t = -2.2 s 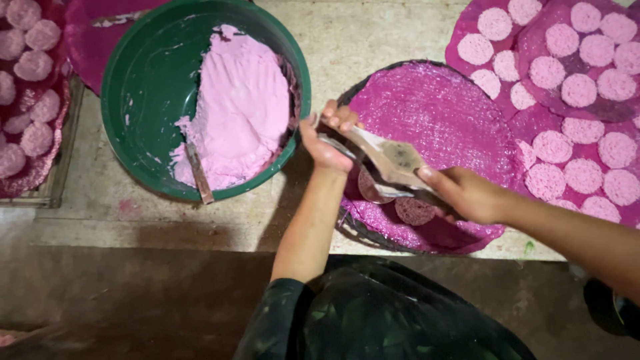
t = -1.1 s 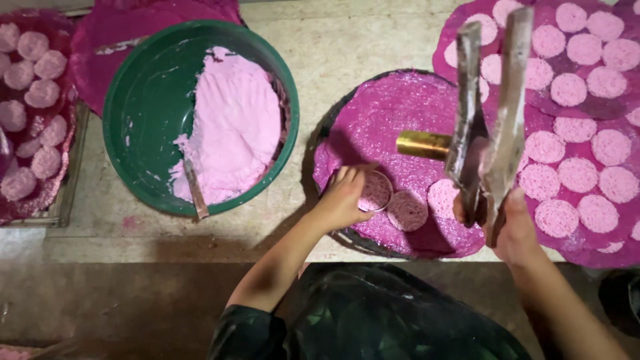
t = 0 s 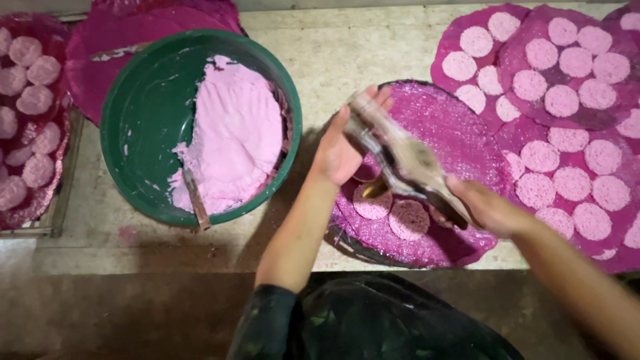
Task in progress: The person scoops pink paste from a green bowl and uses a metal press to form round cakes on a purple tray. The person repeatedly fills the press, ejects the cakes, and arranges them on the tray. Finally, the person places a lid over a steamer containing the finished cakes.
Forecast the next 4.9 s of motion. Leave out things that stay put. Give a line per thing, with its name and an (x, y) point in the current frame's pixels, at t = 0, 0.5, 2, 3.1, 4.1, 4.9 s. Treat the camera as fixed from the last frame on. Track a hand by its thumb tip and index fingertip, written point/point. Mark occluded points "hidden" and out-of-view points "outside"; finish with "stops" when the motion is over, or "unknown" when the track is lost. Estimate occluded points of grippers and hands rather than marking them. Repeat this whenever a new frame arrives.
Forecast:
metal press body with brass tube: (395, 180) (369, 168) (463, 159) (505, 184) (339, 237) outside
wooden press plunger: (417, 160) (378, 148) (487, 153) (528, 180) (372, 259) (86, 210)
white ring mold: (366, 167) (366, 167) (366, 163) (354, 155) (363, 146) (363, 146)
left hand: (344, 113)/(367, 103) (305, 105)/(313, 118) (357, 189)/(358, 179) (330, 180)/(346, 170) (359, 254)/(374, 222) (6, 224)/(61, 195)
right hand: (453, 176)/(440, 208) (400, 153)/(413, 181) (514, 186)/(472, 205) (542, 219)/(491, 216) (407, 298)/(418, 257) (116, 184)/(136, 157)

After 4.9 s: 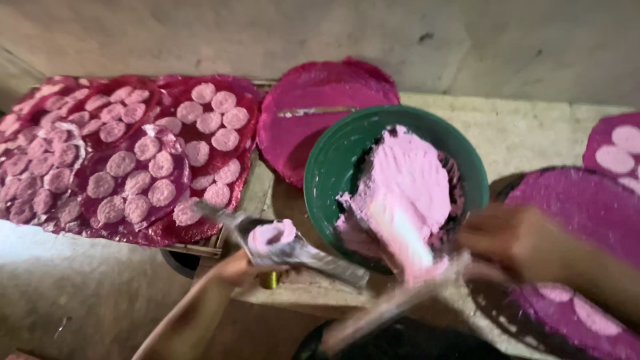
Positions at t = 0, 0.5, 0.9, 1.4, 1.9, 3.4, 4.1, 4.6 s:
metal press body with brass tube: (272, 245) (282, 194) (297, 183) (304, 177) (329, 191) (344, 186) (370, 200) (354, 203)
wooden press plunger: (410, 290) (293, 127) (302, 122) (311, 123) (357, 144) (349, 119) (396, 170) (391, 175)
wooden-handled spatula: hidden hidden (399, 170) (367, 210) (408, 193) (410, 204) (474, 211) (493, 198)
left hand: (310, 285)/(337, 264) (308, 199)/(302, 185) (316, 185)/(310, 174) (321, 173)/(304, 151) (341, 193)/(330, 157) (354, 188)/(349, 162) (372, 205)/(373, 173) (343, 185)/(361, 181)
right hand: (459, 275)/(461, 250) (368, 250)/(371, 224) (370, 177)/(370, 177) (377, 222)/(363, 209) (411, 201)/(403, 202) (410, 228)/(405, 206) (411, 211)/(412, 209) (423, 208)/(410, 193)

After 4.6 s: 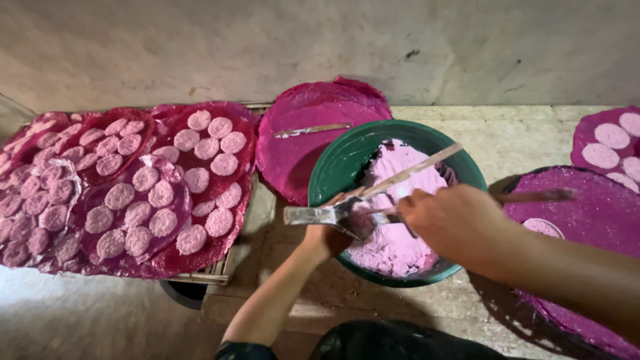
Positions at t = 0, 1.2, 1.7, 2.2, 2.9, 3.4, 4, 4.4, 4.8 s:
metal press body with brass tube: (352, 217) (324, 181) (300, 200) (318, 183) (322, 212) (340, 206) (337, 214) (305, 207) (396, 249)
wooden press plunger: (385, 185) (332, 130) (346, 131) (318, 118) (341, 147) (335, 144) (333, 156) (302, 158) (464, 195)
wooden-handled spatula: (490, 200) (371, 225) (412, 153) (374, 182) (445, 182) (398, 197) (390, 199) (426, 178) (405, 195)
left hand: (338, 200)/(357, 194) (333, 187)/(330, 173) (316, 226)/(321, 204) (342, 198)/(339, 185) (341, 214)/(321, 177) (361, 206)/(321, 165) (355, 212)/(308, 175) (324, 207)/(308, 189) (387, 268)/(398, 251)
right hand: (424, 217)/(410, 202) (386, 240)/(378, 220) (423, 172)/(409, 147) (376, 195)/(375, 182) (453, 193)/(444, 191) (406, 214)/(395, 188) (400, 208)/(392, 184) (429, 202)/(423, 185) (486, 205)/(438, 166)

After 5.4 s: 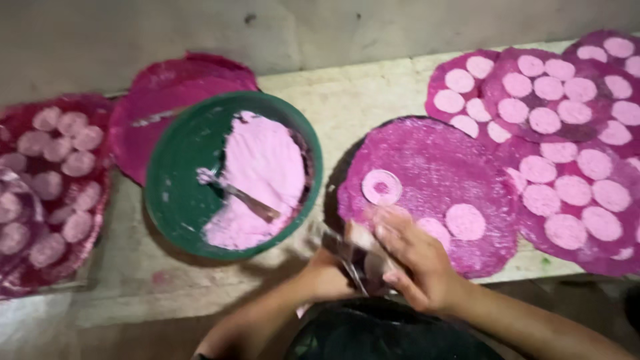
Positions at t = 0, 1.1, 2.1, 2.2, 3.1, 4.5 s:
metal press body with brass tube: (352, 265) (390, 200) (464, 175) (473, 182) (522, 206) (546, 232)
wooden press plunger: (375, 255) (413, 189) (506, 185) (517, 195) (569, 228) (588, 259)
white ring mold: (382, 187) (382, 187) (384, 192) (382, 194) (394, 164) (300, 130)
left hand: (383, 282)/(377, 257) (328, 134)/(350, 142) (365, 209)/(372, 171) (365, 220)/(372, 172) (381, 184)/(375, 140) (312, 141)/(307, 138)
right hand: (387, 273)/(377, 228) (437, 202)/(448, 239) (508, 221)/(470, 187) (514, 231)/(479, 204) (571, 263)/(517, 235) (575, 258)/(528, 241)

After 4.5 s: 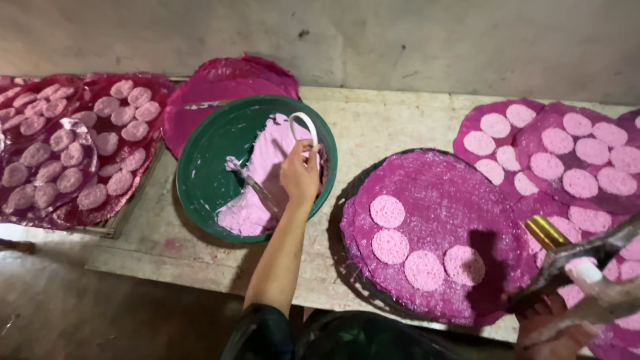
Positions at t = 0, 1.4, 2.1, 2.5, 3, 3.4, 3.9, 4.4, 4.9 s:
metal press body with brass tube: (565, 262) (480, 221) (377, 229) (369, 211) (378, 214) (363, 209) (373, 208) (390, 215) (467, 227)
wooden press plunger: (610, 298) (528, 242) (410, 219) (388, 196) (393, 201) (376, 197) (383, 192) (415, 219) (499, 231)
white ring mold: (303, 132) (364, 219) (367, 221) (368, 223) (368, 223) (368, 223) (368, 223) (368, 223) (373, 227)
round purple mesh tray: (438, 236) (408, 210) (399, 199) stops
left hand: (321, 143)/(318, 140) (358, 253)/(342, 209) (319, 177)/(367, 162) (314, 157)/(325, 163) (328, 167)/(336, 170) (315, 155)/(323, 162) (326, 153)/(333, 159) (347, 192)/(356, 186) (373, 246)/(364, 200)
right hand: (594, 295)/(544, 269) (523, 285)/(482, 246) (437, 241)/(422, 261) (410, 205)/(427, 241) (409, 208)/(429, 233) (396, 209)/(401, 218) (403, 202)/(409, 213) (435, 235)/(419, 231) (503, 270)/(473, 252)

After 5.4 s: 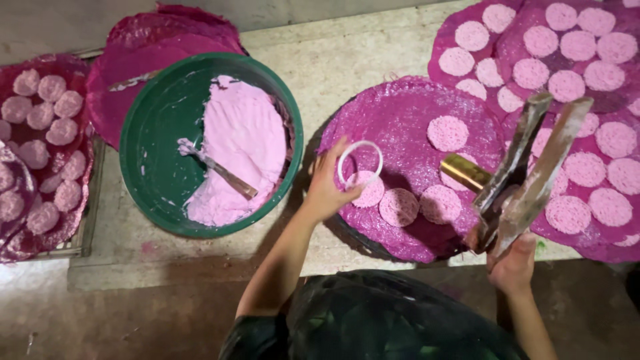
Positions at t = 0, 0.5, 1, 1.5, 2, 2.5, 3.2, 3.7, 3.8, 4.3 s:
metal press body with brass tube: (495, 190) (510, 197) (346, 245) (183, 259) (50, 156) (23, 130) (31, 121) (64, 153) (94, 148) (80, 142)
wooden press plunger: (528, 198) (547, 206) (390, 272) (172, 270) (82, 96) (6, 67) (11, 60) (80, 108) (110, 102) (94, 95)
white ring mold: (360, 164) (396, 162) (392, 153) stops
wooden-handled spatula: (224, 174) (224, 174) (224, 174) (224, 174) (224, 174) (210, 120) (204, 185) (187, 143) (183, 124) (156, 121)
left hand: (368, 189)/(348, 136) (399, 181)/(392, 125) (373, 259)/(384, 245) (168, 237)/(175, 231) (70, 163)/(81, 158) (47, 117)/(22, 99) (42, 106)/(15, 85) (81, 154)/(69, 105) (101, 153)/(96, 111) (87, 146)/(80, 112)
right hand: (530, 241)/(495, 218) (547, 253)/(507, 220) (414, 291)/(425, 218) (178, 275)/(201, 278) (85, 91)/(47, 59) (203, 124)/(203, 124) (173, 186)/(163, 175) (126, 138)/(142, 139) (128, 129)/(148, 131) (58, 143)/(65, 125)

